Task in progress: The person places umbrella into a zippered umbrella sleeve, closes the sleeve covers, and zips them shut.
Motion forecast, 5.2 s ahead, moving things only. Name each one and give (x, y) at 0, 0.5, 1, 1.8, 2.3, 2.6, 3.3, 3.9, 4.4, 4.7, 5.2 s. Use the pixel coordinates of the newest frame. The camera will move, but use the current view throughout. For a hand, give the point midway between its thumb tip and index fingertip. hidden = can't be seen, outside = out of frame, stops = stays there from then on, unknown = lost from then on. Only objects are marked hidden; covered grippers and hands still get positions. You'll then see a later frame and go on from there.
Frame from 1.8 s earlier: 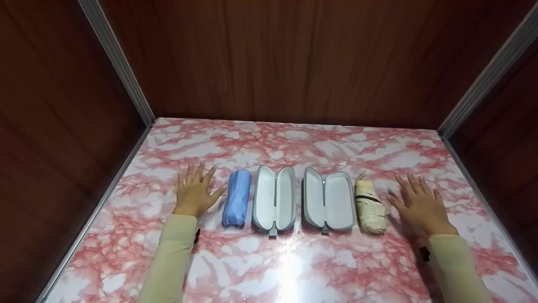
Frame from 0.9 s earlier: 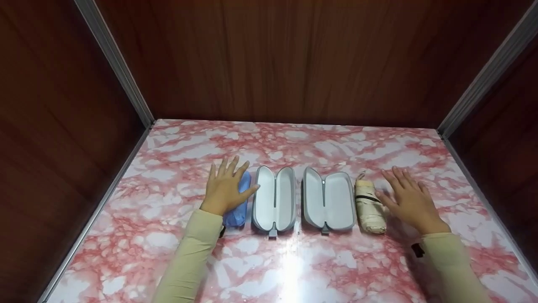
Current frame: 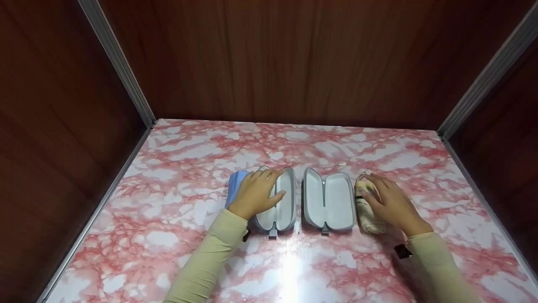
left hand: (288, 178) (307, 183) (318, 184) (319, 188) (319, 188) (323, 186) stops
right hand: (367, 182) (361, 183) (356, 184) (354, 187) (354, 189) (354, 190) (354, 190) (353, 190) (369, 187) (374, 193) (373, 194)

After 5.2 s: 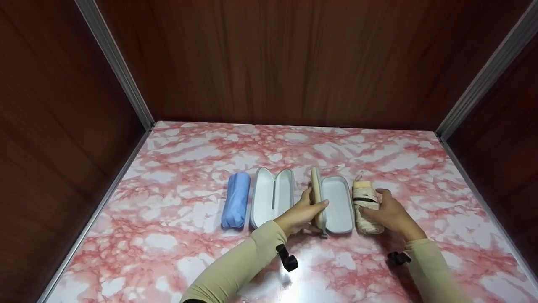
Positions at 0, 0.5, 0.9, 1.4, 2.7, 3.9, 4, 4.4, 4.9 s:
cream folded umbrella with black strap: (367, 207) (369, 206) (370, 198) (355, 199) (338, 205) stops
right hand: (371, 195) (373, 192) (375, 184) (360, 184) (344, 194) (345, 176) (344, 176) (344, 178) (347, 185)

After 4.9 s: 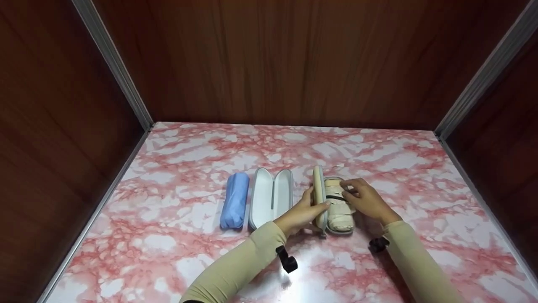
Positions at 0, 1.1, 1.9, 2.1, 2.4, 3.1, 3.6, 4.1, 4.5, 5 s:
left hand: (325, 190) (337, 196) (343, 208) (344, 209) (344, 210) (339, 207) (334, 195) (326, 183) (330, 178) (330, 178)

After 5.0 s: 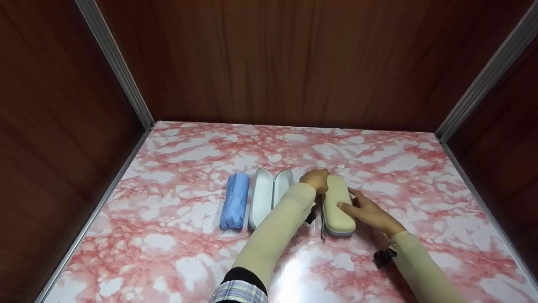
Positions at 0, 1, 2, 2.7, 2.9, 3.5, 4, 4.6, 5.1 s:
left hand: (331, 179) (324, 183) (322, 174) (323, 172) stops

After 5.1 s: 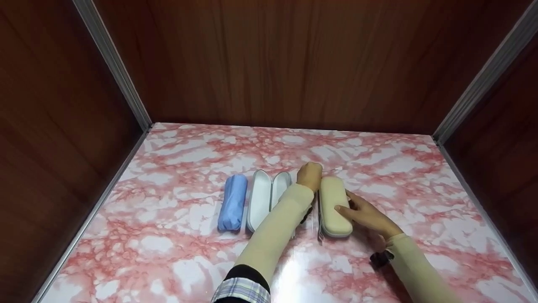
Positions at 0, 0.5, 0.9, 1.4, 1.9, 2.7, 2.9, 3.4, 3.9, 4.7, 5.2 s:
left hand: (322, 171) (323, 171) (325, 171) (326, 170) (323, 175) (332, 196) (335, 198) (336, 198) (333, 198) (336, 199) (337, 200)
right hand: (344, 194) (342, 195) (341, 194) (342, 195) (342, 195) (342, 195) (341, 195) (344, 194) (344, 181) (324, 173) (324, 174)

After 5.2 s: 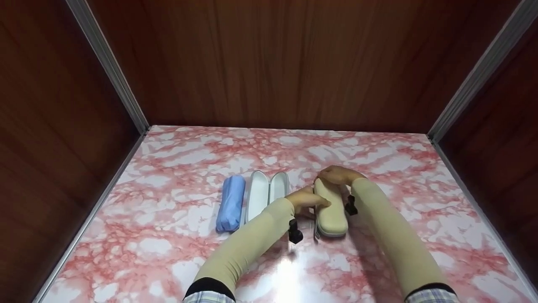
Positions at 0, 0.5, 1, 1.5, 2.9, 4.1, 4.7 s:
right hand: (321, 174) (325, 173) (327, 171) (330, 171) (340, 180) stops

